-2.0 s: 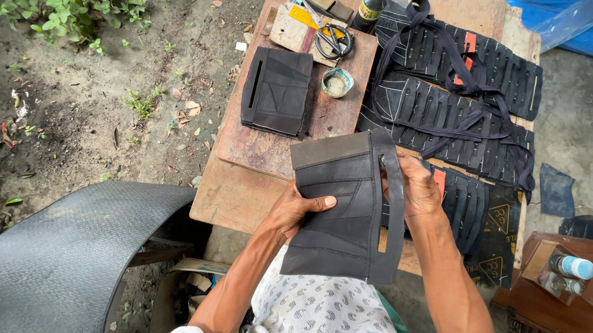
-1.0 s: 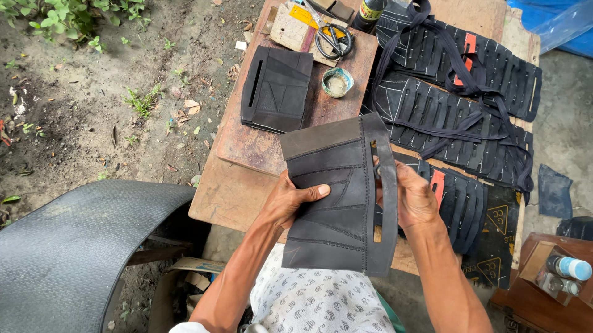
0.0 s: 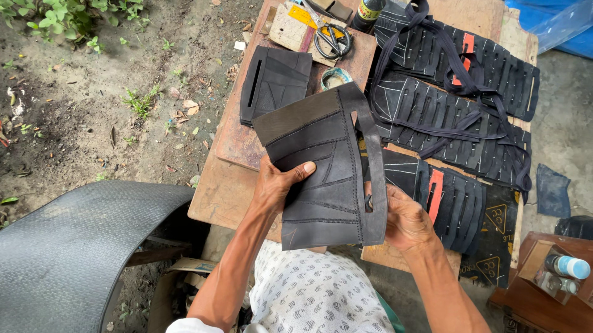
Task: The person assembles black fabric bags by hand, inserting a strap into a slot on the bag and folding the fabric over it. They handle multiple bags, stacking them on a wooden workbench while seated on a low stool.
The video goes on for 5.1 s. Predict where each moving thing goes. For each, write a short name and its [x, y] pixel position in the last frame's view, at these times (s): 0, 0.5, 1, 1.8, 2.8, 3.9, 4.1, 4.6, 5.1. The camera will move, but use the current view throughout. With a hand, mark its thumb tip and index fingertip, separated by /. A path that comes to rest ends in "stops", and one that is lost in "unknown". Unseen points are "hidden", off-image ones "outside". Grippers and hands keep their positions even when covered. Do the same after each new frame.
black slotted panel with olive band and white-lined back: [324, 166] [307, 161] [352, 168] [311, 140] [448, 239] [514, 233] stops
bunch of black panels with one orange panel: [435, 197] [435, 197] [435, 197] [435, 197] [435, 197] [430, 205] [426, 202] [434, 207] [457, 204]
small dark dauber: hidden hidden [490, 184] [453, 178] [561, 274] [567, 303] [525, 272] [518, 263] [506, 213]
left hand: [314, 167]/[308, 147] [303, 160]/[291, 134] [334, 168]/[331, 164] [300, 156]/[319, 134] [437, 251]/[455, 234] [471, 210]/[476, 195] [467, 207]/[471, 188] [456, 198]/[471, 193] [462, 193]/[481, 198]
right hand: [390, 198]/[371, 194] [377, 214]/[365, 205] [497, 190]/[489, 183] [461, 181]/[458, 174] [554, 278]/[565, 277] [564, 308]/[570, 305] [531, 280]/[529, 272] [520, 265]/[518, 263] [508, 214]/[504, 212]

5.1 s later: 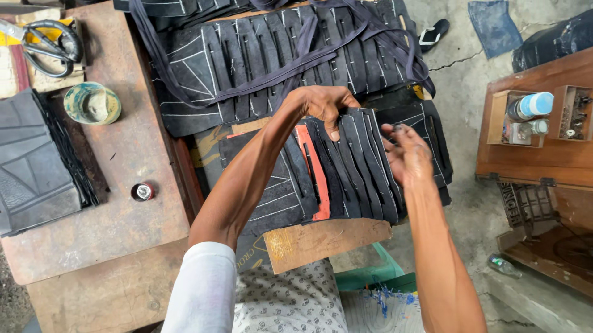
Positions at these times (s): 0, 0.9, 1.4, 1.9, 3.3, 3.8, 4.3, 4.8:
bunch of black panels with one orange panel: [317, 171] [305, 169] [304, 169] [302, 169] [308, 173] [309, 171] [313, 166] [311, 170]
left hand: [332, 140]/[358, 131] [277, 173]/[256, 135] [287, 138]/[287, 127] [312, 142]/[321, 121] [259, 159]/[262, 141] [264, 160]/[270, 134] [276, 152]/[283, 135] [323, 181]/[292, 156]
right hand: [399, 129]/[396, 126] [370, 136]/[352, 140] [372, 138]/[356, 142] [379, 147]/[363, 148] [386, 135]/[377, 137] [383, 134]/[373, 136] [381, 135]/[371, 137] [377, 136]/[365, 138]

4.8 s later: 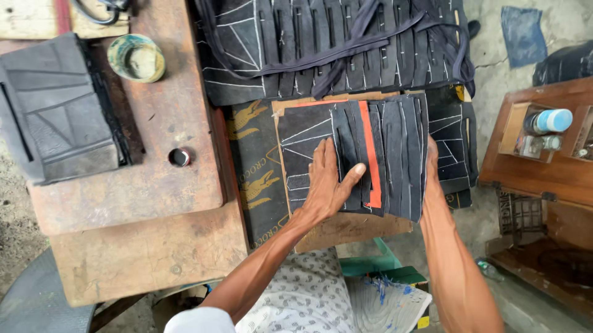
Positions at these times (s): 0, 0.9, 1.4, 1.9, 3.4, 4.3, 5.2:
bunch of black panels with one orange panel: [357, 159] [298, 195] [328, 199] [313, 172] [340, 173] [352, 183] [348, 167]
small dark dauber: hidden [328, 170] [361, 192] [389, 169] [392, 168] [422, 161] [419, 141]
left hand: [358, 170]/[327, 140] [257, 210]/[294, 189] [264, 192]/[293, 182] [283, 174]/[273, 154] [333, 185]/[303, 160] [343, 202]/[355, 170] [304, 192]/[312, 159]
right hand: [417, 131]/[403, 131] [328, 175]/[333, 168] [370, 201]/[377, 197] [389, 171]/[393, 168] [392, 171]/[396, 168] [425, 162]/[424, 156] [421, 143]/[418, 141]

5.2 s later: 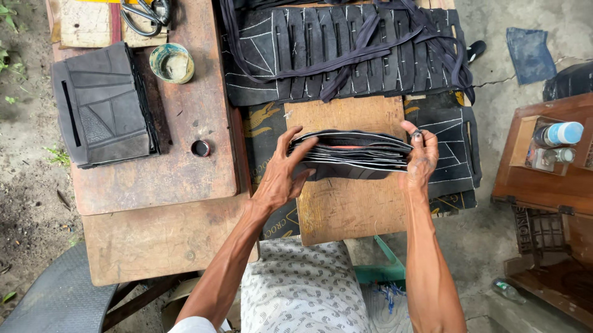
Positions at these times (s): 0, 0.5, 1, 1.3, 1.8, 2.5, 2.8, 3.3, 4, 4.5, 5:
bunch of black panels with one orange panel: [350, 154] [351, 157] [353, 158] [360, 174] [342, 163] [341, 156] [345, 152] [342, 162] [313, 180] [134, 306] [143, 259]
small dark dauber: [417, 133] [415, 130] [417, 134] [425, 150] [449, 145] [401, 158] [405, 156] [406, 162] [448, 153] [371, 156] [345, 177]
left hand: [309, 174]/[315, 141] [310, 186]/[318, 172] [319, 170]/[313, 145] [320, 183]/[311, 130] [317, 159]/[297, 141] [311, 171]/[285, 164] [322, 172]/[314, 175] [344, 176]/[338, 180] [300, 205]/[296, 195] [122, 323]/[127, 301] [125, 264]/[134, 242]
right hand: [418, 135]/[415, 133] [416, 129]/[415, 128] [421, 138]/[417, 136] [425, 147]/[420, 144] [448, 145]/[448, 144] [401, 162]/[403, 156] [404, 155]/[406, 150] [405, 154]/[408, 148] [445, 151]/[450, 145] [368, 154]/[372, 151] [342, 177]/[347, 174]

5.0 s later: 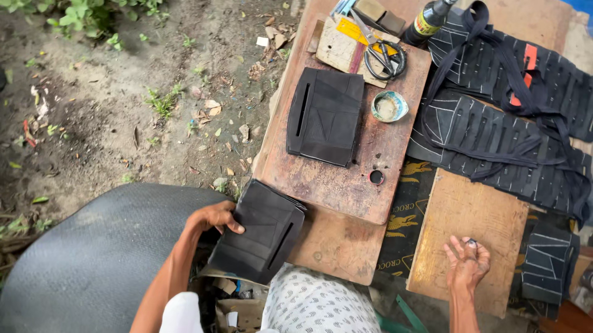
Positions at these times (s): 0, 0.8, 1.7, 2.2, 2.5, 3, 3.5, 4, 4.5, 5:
black slotted panel with pebbled patch: [324, 116] [332, 117] [317, 137] [301, 136] [310, 162] [334, 179] [350, 198] [371, 205] [375, 206] [376, 206]
small dark dauber: [472, 242] [400, 180] [382, 178] [382, 175] [381, 176] [385, 180] hidden hidden hidden hidden
left hand: [241, 230]/[240, 210] [318, 145]/[289, 134] [306, 165]/[289, 148] [299, 162]/[288, 162] [311, 177]/[295, 166] [324, 192]/[317, 180] [339, 208]/[334, 193] [357, 216]/[351, 197] [362, 218]/[355, 196] [364, 217]/[356, 196]
right hand: [470, 241]/[473, 240] [403, 186]/[405, 181] [387, 177]/[385, 176] [386, 178]/[386, 172] [383, 177]/[385, 173] [389, 183]/[388, 179] [392, 186]/[392, 179] [423, 189]/[401, 166] [416, 180]/[403, 171] [416, 182]/[407, 176]

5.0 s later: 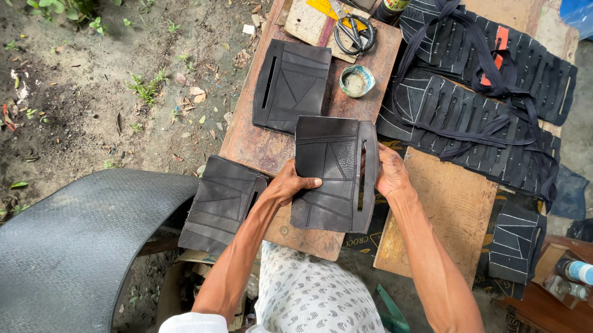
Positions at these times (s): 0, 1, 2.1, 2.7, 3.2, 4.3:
black slotted panel with pebbled patch: [335, 174] [332, 162] [330, 137] [332, 128] [338, 127] [350, 126]
left hand: [320, 183]/[315, 165] [317, 172]/[315, 152] [318, 152]/[315, 130] [318, 144]/[314, 120] [323, 142]/[320, 119] [329, 137]/[324, 126]
right hand: [371, 150]/[364, 144] [373, 159]/[363, 151] [374, 165]/[362, 156] [377, 168]/[369, 161] [387, 173]/[369, 164] [394, 168]/[374, 170]

